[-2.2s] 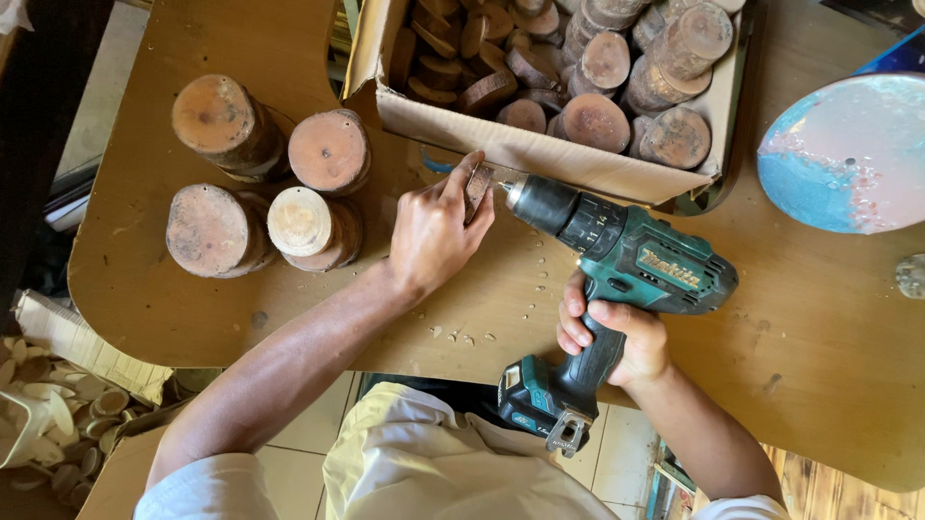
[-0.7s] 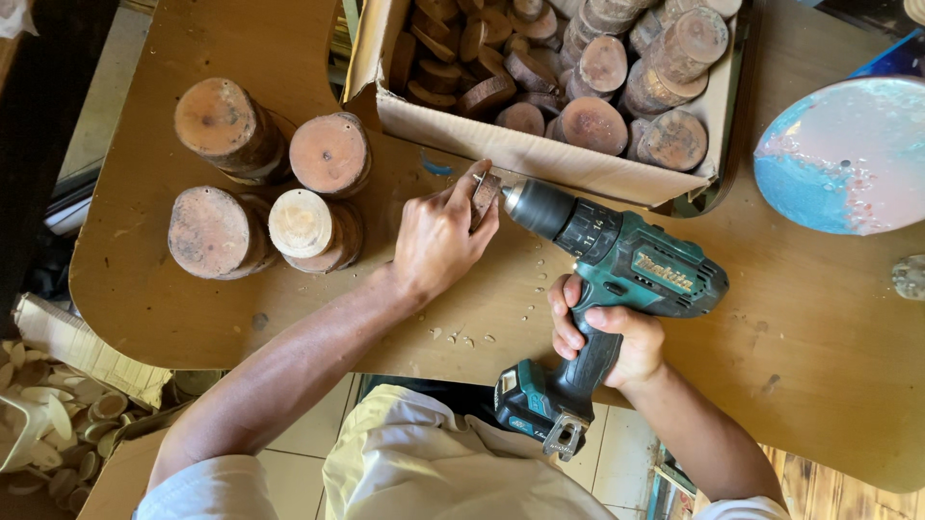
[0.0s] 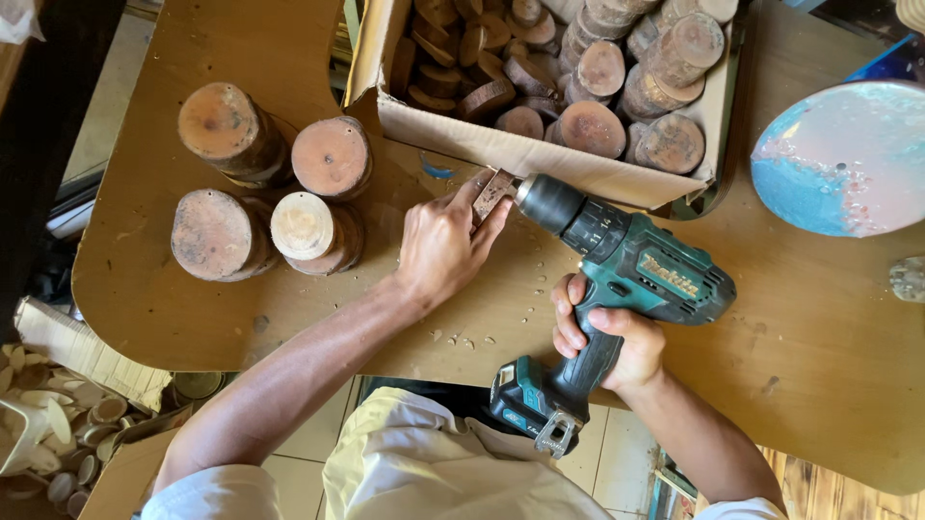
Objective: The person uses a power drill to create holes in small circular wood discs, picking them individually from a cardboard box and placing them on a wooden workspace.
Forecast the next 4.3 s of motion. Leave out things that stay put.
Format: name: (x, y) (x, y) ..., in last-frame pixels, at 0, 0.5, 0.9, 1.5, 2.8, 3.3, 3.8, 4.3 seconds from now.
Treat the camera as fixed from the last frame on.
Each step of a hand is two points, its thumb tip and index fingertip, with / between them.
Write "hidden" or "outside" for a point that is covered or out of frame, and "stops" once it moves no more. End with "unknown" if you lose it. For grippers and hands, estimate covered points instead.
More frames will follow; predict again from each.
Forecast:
round brown wood disc: (491, 195) (494, 191) (500, 184) (490, 178) (499, 187) (497, 185) (491, 186) (460, 172)
left hand: (505, 208)/(493, 173) (511, 199)/(500, 166) (502, 185)/(508, 218) (487, 176)/(497, 199) (495, 188)/(503, 210) (491, 191)/(503, 205) (482, 193)/(495, 210) (448, 173)/(481, 169)
right hand: (596, 323)/(577, 301) (594, 322)/(576, 300) (599, 321)/(577, 290) (599, 321)/(584, 298) (600, 324)/(583, 300) (597, 322)/(575, 289) (607, 313)/(588, 301) (613, 310)/(591, 295)

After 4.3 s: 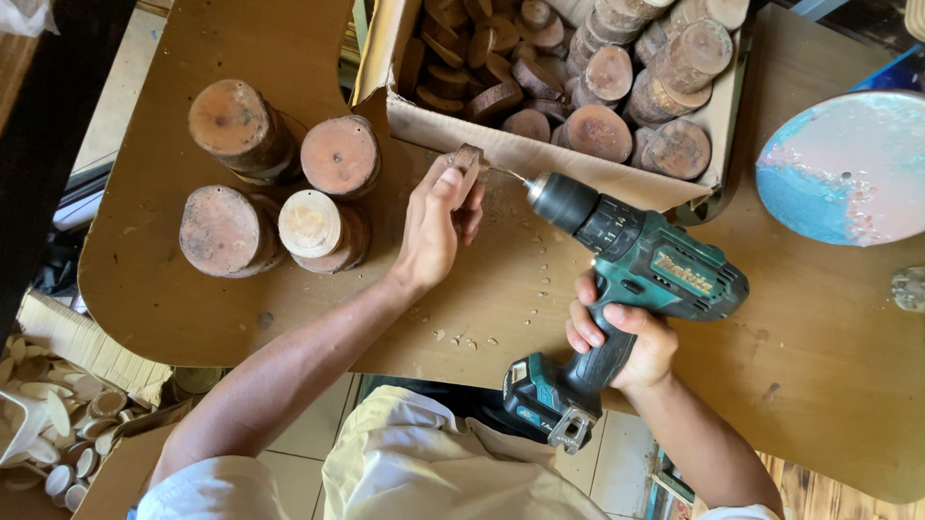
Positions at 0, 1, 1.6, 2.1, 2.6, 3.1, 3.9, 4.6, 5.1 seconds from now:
teal and black cordless drill: (637, 264) (614, 245) (607, 238) (603, 240) (600, 237) (602, 230) (603, 229) (596, 232) (608, 236)
round brown wood disc: (464, 173) (488, 208) (364, 207) (324, 159) stops
oval brown wood disc: hidden hidden hidden hidden hidden hidden hidden outside (511, 164)
left hand: (454, 174)/(485, 171) (455, 184)/(501, 198) (380, 254)/(348, 151) (352, 192)/(295, 122) (367, 184)/(293, 95) (431, 47)/(444, 25) (552, 36)/(493, 58) outside (499, 123)/(545, 120)
right hand: (614, 314)/(593, 298) (601, 287)/(571, 261) (593, 283)/(566, 262) (592, 282)/(565, 263) (590, 278)/(561, 259) (591, 276)/(565, 270) (590, 271)/(565, 266) (590, 274)/(545, 262) (589, 290)/(552, 255)

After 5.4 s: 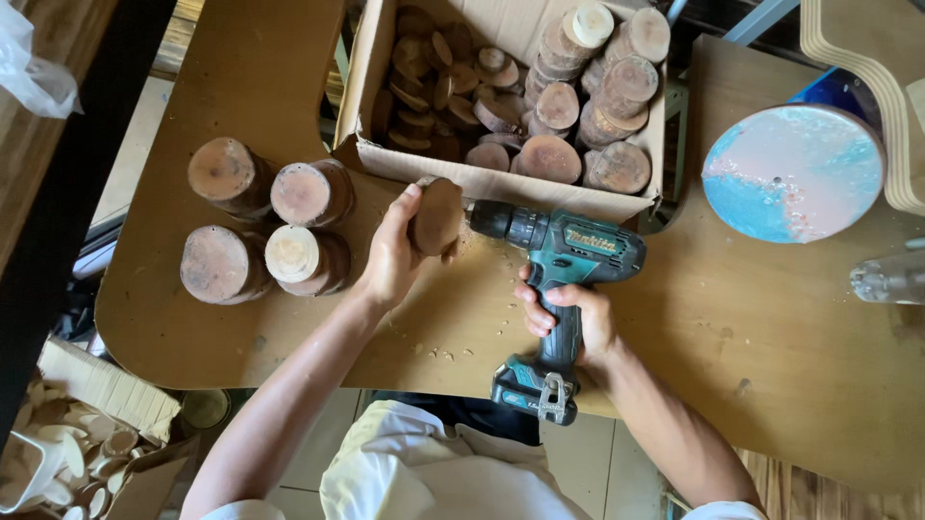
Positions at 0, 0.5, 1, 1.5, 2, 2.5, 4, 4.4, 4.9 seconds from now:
teal and black cordless drill: (565, 251) (592, 263) (589, 275) (586, 273) (584, 275) stops
left hand: (417, 187)/(460, 210) (404, 189)/(452, 229) (420, 202)/(462, 205) (427, 207)/(459, 206) (439, 245)/(449, 207) (438, 241)/(448, 206) (435, 243)/(441, 199) (434, 241)/(441, 193) (435, 240)/(441, 190)
right hand: (553, 300)/(520, 272) (576, 321)/(543, 281) (567, 338)/(539, 293) (567, 335)/(538, 295) (568, 338)/(539, 297) (569, 337)/(539, 296) (563, 332)/(544, 312) stops

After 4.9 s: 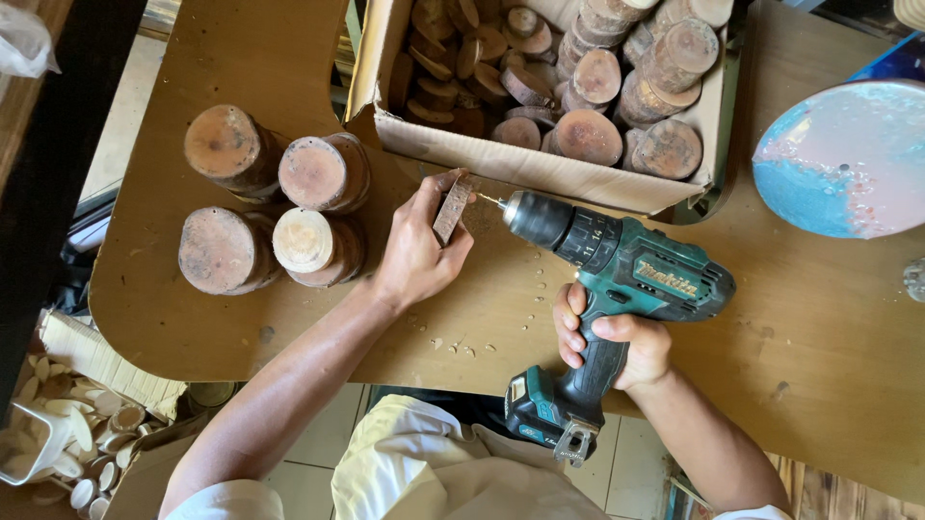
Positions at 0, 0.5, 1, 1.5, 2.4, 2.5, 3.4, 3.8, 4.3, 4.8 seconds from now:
left hand: (457, 226)/(466, 170) (454, 226)/(463, 168) (456, 227)/(465, 170) (455, 227)/(464, 168) (456, 226)/(465, 168) (457, 225)/(465, 169) (455, 227)/(463, 171) (457, 231)/(464, 174) (457, 234)/(466, 189) (453, 231)/(458, 179)
right hand: (600, 332)/(577, 309) (597, 335)/(567, 304) (597, 333)/(576, 310) (596, 335)/(567, 302) (597, 334)/(575, 311) (596, 333)/(575, 310) (592, 333)/(559, 298) (592, 330)/(552, 280) (594, 323)/(551, 272) (589, 326)/(550, 304)

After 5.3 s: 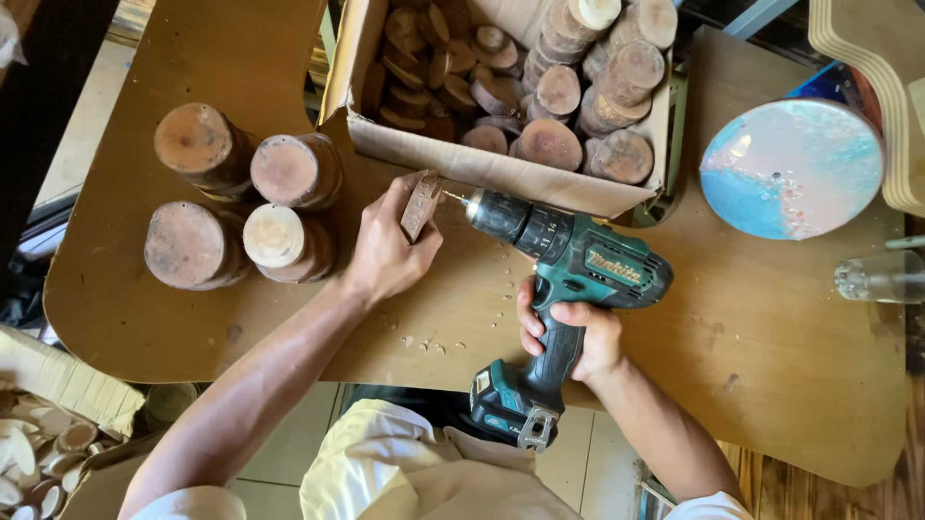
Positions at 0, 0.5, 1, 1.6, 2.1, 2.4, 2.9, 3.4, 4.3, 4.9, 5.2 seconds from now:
teal and black cordless drill: (572, 263) (570, 263) (580, 260) (575, 262) (576, 261) (573, 262) (580, 255) (576, 253) (563, 246) (568, 249) (579, 260)
oval brown wood disc: (421, 207) (420, 207) (422, 206) (422, 208) (423, 206) (423, 207) (419, 210) (416, 216) (384, 224) (420, 209) (422, 208)
left hand: (428, 227)/(434, 175) (438, 219)/(437, 179) (440, 217)/(440, 173) (438, 220)/(438, 175) (437, 220)/(437, 174) (439, 221)/(438, 179) (435, 222)/(435, 179) (441, 222)/(438, 180) (309, 235)/(421, 176) (397, 193)/(439, 181) (396, 181)/(447, 200)
right hand: (560, 311)/(522, 293) (560, 305)/(520, 288) (571, 310)/(534, 287) (562, 311)/(544, 305) (563, 310)/(545, 308) (565, 308)/(534, 299) (573, 300)/(538, 282) (567, 301)/(537, 279) (557, 279)/(526, 260) (563, 290)/(535, 272) (568, 313)/(539, 294)

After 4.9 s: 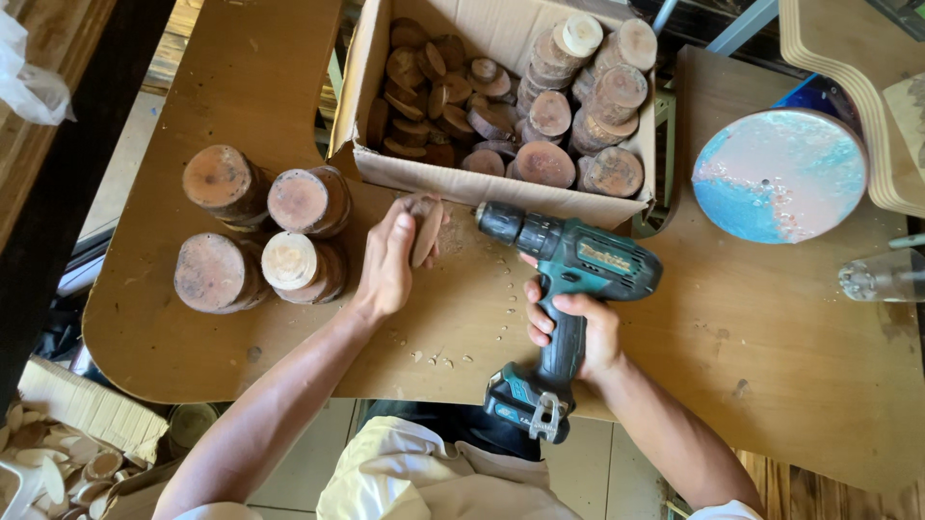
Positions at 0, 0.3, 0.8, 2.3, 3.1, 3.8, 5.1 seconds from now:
teal and black cordless drill: (565, 261) (575, 271) (574, 270) (555, 284) (557, 282) (560, 283) (564, 276)
left hand: (401, 216)/(440, 203) (400, 205)/(448, 220) (408, 210)/(450, 219) (420, 264)/(416, 217) (423, 264)/(417, 213) (427, 259)/(419, 208) (428, 251)/(433, 220)
right hand: (562, 300)/(535, 285) (568, 322)/(540, 305) (567, 321)/(538, 305) (551, 330)/(520, 316) (549, 329)/(531, 320) (551, 329)/(532, 318) (554, 329)/(525, 305)

